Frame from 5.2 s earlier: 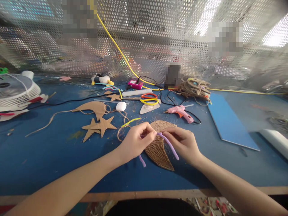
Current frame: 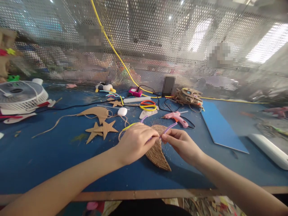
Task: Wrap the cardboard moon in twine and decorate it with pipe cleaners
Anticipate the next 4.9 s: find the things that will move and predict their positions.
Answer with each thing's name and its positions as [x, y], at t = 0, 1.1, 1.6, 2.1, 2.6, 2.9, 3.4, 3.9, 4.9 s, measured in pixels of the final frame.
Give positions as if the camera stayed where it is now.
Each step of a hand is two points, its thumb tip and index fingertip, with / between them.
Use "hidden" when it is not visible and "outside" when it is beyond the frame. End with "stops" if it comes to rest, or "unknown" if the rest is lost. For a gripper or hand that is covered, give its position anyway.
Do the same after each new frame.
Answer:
long purple pipe cleaner: [160, 137] [157, 135] [158, 139] [154, 133] [150, 134] [150, 134] [149, 136] [153, 146] [152, 160]
left hand: [157, 138]/[159, 137] [148, 126]/[151, 128] [149, 129]/[147, 130] [154, 134]/[156, 132] [156, 137]/[155, 144] [155, 135]/[153, 140] [156, 138]/[155, 139] [142, 124]/[146, 130] [158, 141]/[158, 138]
right hand: [163, 136]/[163, 139] [164, 132]/[161, 135] [164, 133]/[164, 137] [161, 136]/[162, 136] [159, 143]/[160, 141] [159, 142]/[159, 141] [168, 130]/[164, 133] [164, 129]/[158, 133] [162, 138]/[161, 138]

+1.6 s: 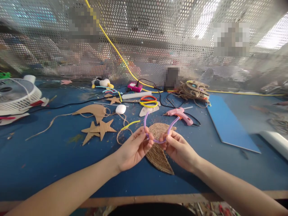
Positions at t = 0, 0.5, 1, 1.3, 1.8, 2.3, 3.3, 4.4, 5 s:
long purple pipe cleaner: [159, 142] [155, 136] [150, 136] [150, 136] [149, 139] [154, 150] [153, 166] [136, 166] [142, 171]
left hand: [149, 131]/[147, 132] [155, 138]/[157, 134] [157, 140]/[156, 147] [156, 138]/[154, 143] [158, 142]/[156, 142] [141, 125]/[146, 132] [159, 144]/[159, 140] [154, 139]/[158, 143] [158, 145]/[161, 142]
right hand: [167, 136]/[166, 139] [163, 139]/[164, 138] [160, 147]/[162, 145] [161, 146]/[161, 145] [171, 133]/[166, 135] [166, 130]/[160, 134] [164, 141]/[163, 142] [162, 145]/[159, 149] [159, 148]/[161, 148]

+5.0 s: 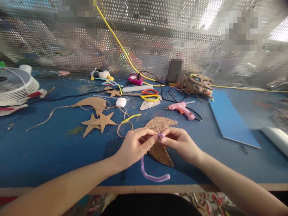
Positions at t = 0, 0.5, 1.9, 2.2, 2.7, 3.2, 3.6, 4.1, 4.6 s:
long purple pipe cleaner: [142, 163] [146, 166] [151, 153] [149, 155] [145, 148] [140, 150] [142, 149] [145, 149] [164, 156]
left hand: [158, 138]/[161, 136] [155, 137]/[160, 137] [161, 128]/[164, 122] [159, 134]/[159, 133] [159, 128]/[158, 130] [161, 133]/[158, 135] [163, 139]/[159, 141] [164, 139]/[161, 141] [159, 130]/[158, 132]

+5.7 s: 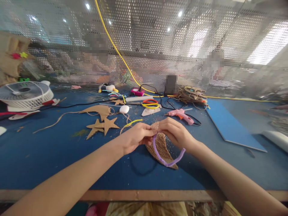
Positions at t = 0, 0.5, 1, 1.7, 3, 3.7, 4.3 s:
long purple pipe cleaner: [161, 160] [161, 150] [166, 151] [170, 143] [173, 144] [171, 144] [164, 141]
left hand: [161, 132]/[158, 136] [158, 124]/[156, 129] [160, 127]/[157, 131] [159, 122]/[156, 125] [158, 125]/[159, 128] stops
right hand: [163, 130]/[158, 132] [158, 126]/[157, 130] [158, 128]/[156, 128] [162, 126]/[156, 132] [163, 131]/[160, 133] [163, 129]/[161, 130] [163, 124]/[161, 125]

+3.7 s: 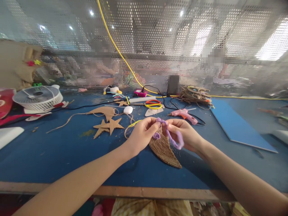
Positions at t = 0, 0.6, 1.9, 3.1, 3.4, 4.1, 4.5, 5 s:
long purple pipe cleaner: [174, 143] [167, 140] [157, 141] [155, 134] [156, 137] [156, 136] [150, 132] [156, 138]
left hand: [161, 122]/[162, 126] [162, 123]/[163, 127] [163, 125]/[161, 128] [167, 129]/[165, 132] [168, 132]/[164, 134] [162, 130]/[163, 130] [162, 125]/[160, 127] [165, 129]/[163, 130]
right hand: [166, 128]/[164, 129] [166, 123]/[163, 125] [165, 129]/[164, 128] [167, 128]/[164, 124] [168, 129]/[164, 126] [164, 128]/[166, 135] [165, 126]/[162, 123] [166, 126]/[168, 134]

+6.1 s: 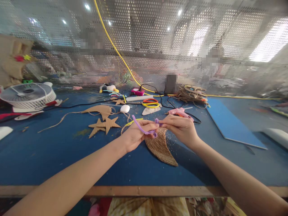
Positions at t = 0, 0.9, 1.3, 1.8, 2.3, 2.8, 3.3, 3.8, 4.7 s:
long purple pipe cleaner: [151, 131] [151, 139] [154, 130] [158, 124] [155, 122] [157, 128] [159, 126] stops
left hand: [161, 126]/[159, 128] [163, 137]/[161, 139] [159, 123]/[158, 126] [160, 124]/[159, 119] [157, 123]/[156, 119] [158, 128]/[160, 128] [157, 126]/[159, 129] [160, 126]/[160, 127] [162, 127]/[162, 126]
right hand: [163, 125]/[157, 124] [162, 130]/[156, 131] [159, 126]/[152, 126] [159, 126]/[156, 129] [161, 125]/[156, 126] [159, 126]/[158, 131] [162, 125]/[159, 129] [162, 131]/[161, 130] [163, 124]/[160, 125]

